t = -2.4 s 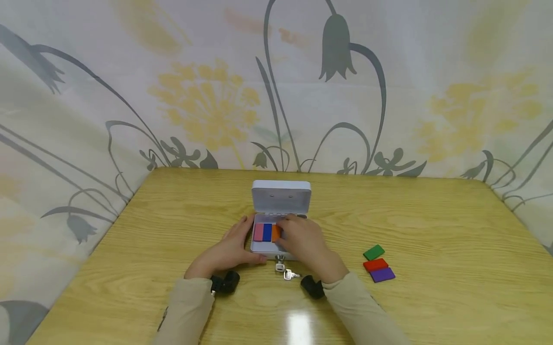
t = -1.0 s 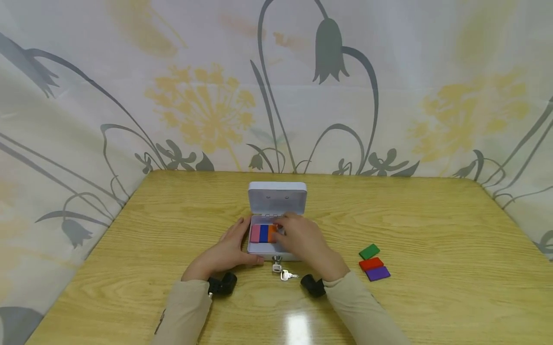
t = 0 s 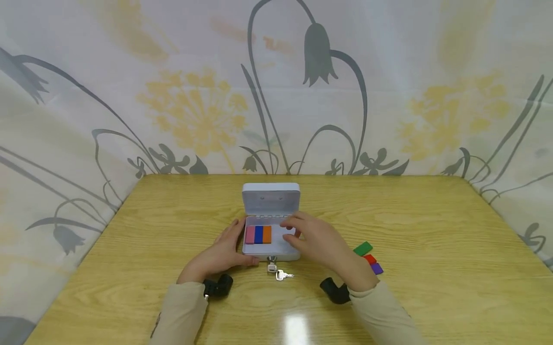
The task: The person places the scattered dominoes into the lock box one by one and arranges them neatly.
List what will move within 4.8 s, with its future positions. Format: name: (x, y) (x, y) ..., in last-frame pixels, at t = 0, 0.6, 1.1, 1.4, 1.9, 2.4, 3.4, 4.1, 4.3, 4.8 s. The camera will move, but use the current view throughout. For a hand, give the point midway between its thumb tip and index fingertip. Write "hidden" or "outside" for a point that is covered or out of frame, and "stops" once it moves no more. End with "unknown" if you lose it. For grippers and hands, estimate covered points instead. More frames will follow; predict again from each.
green domino: (363, 249) (363, 249) (363, 249) (363, 249) (359, 250) (357, 242) (356, 240) (353, 237) (352, 235) (340, 226)
right hand: (285, 232) (330, 226) (352, 222) (359, 227) (353, 237) (350, 238) (353, 241) (352, 237) (350, 234) (340, 228)

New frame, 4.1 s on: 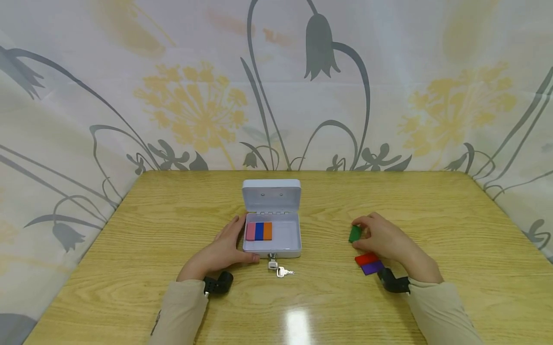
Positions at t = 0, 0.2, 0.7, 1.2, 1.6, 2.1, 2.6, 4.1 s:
green domino: (355, 234) (353, 232) (341, 223) (331, 226) (323, 226) (310, 223) (303, 223) (282, 228)
right hand: (353, 234) (351, 232) (342, 225) (331, 227) (324, 227) (311, 224) (303, 224) (284, 229)

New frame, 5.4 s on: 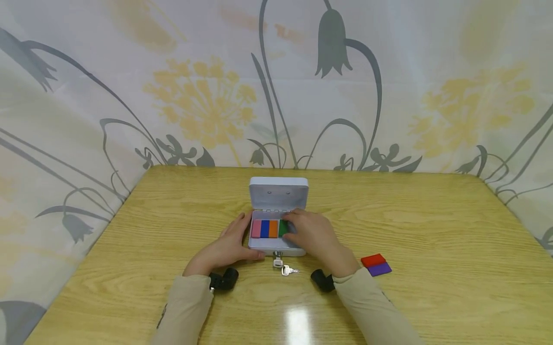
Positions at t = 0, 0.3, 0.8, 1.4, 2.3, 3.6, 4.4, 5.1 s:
right hand: (286, 229) (286, 230) (286, 229) (291, 229) (290, 230) (288, 229) (296, 230) (339, 237)

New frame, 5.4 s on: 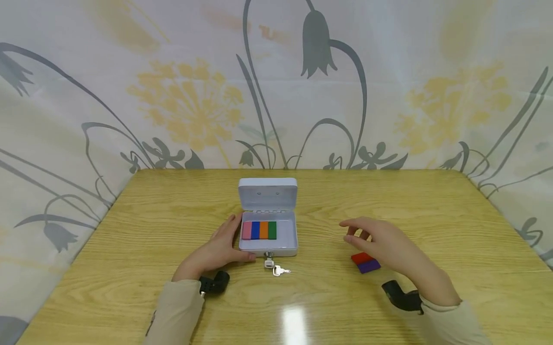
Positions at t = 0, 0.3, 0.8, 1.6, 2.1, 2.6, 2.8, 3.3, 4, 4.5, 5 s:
purple domino: (369, 265) (369, 265) (369, 265) (361, 260) (352, 250) (352, 249) (352, 248) (348, 236) (320, 216) (304, 212) (297, 219)
red domino: (362, 257) (362, 257) (362, 257) (353, 254) (342, 249) stops
right hand: (342, 233) (351, 235) (357, 242) (349, 254) (345, 250) (349, 250) (349, 249) (348, 237) (321, 217) (304, 214) (298, 222)

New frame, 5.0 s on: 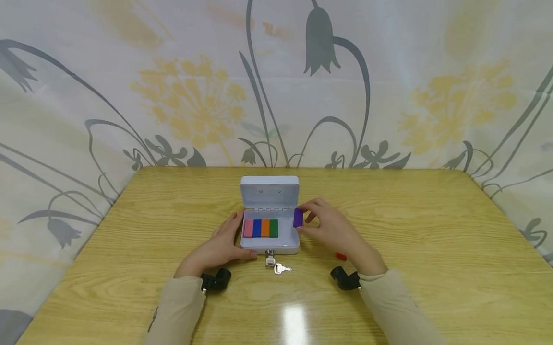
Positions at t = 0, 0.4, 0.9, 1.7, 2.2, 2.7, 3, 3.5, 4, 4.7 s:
purple domino: (298, 218) (289, 221) (284, 223) (283, 224) stops
right hand: (299, 220) (289, 222) (285, 223) (283, 226) (283, 227) (282, 227) (282, 228) (282, 227) (282, 226) (288, 219)

